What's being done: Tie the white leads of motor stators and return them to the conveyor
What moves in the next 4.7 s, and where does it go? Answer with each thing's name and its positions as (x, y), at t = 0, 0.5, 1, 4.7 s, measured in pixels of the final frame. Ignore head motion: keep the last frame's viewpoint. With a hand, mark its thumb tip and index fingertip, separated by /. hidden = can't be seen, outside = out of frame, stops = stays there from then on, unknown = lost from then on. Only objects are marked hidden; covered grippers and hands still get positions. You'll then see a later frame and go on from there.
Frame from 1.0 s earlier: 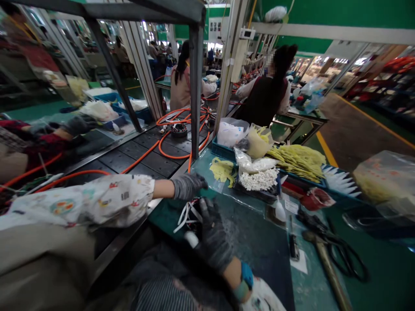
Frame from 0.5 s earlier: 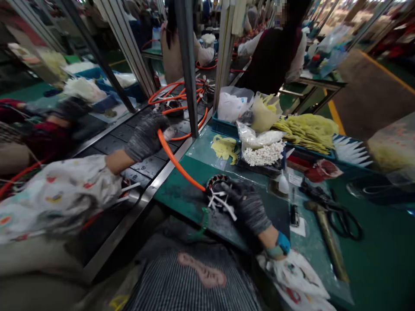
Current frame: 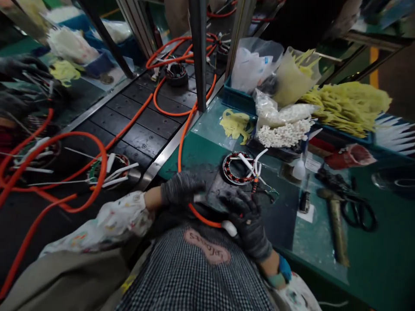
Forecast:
motor stator with white leads and orange cable: (238, 170) (239, 169) (221, 182) (221, 178)
left hand: (202, 195)/(201, 189) (225, 180)/(231, 176) (206, 182)/(216, 191) unknown
right hand: (224, 218)/(222, 218) (238, 215)/(237, 214) (229, 189)/(225, 190) (218, 193)/(213, 183)

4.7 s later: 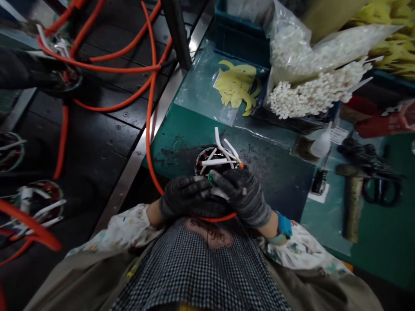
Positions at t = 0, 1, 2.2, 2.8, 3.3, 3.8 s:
motor stator with white leads and orange cable: (216, 168) (221, 180) (235, 183) (240, 182) (246, 181) (223, 161)
right hand: (215, 185)/(207, 174) (216, 198)/(204, 195) (229, 190)/(242, 164) (245, 194)/(242, 182) (244, 193)/(241, 184) (223, 174)/(220, 165)

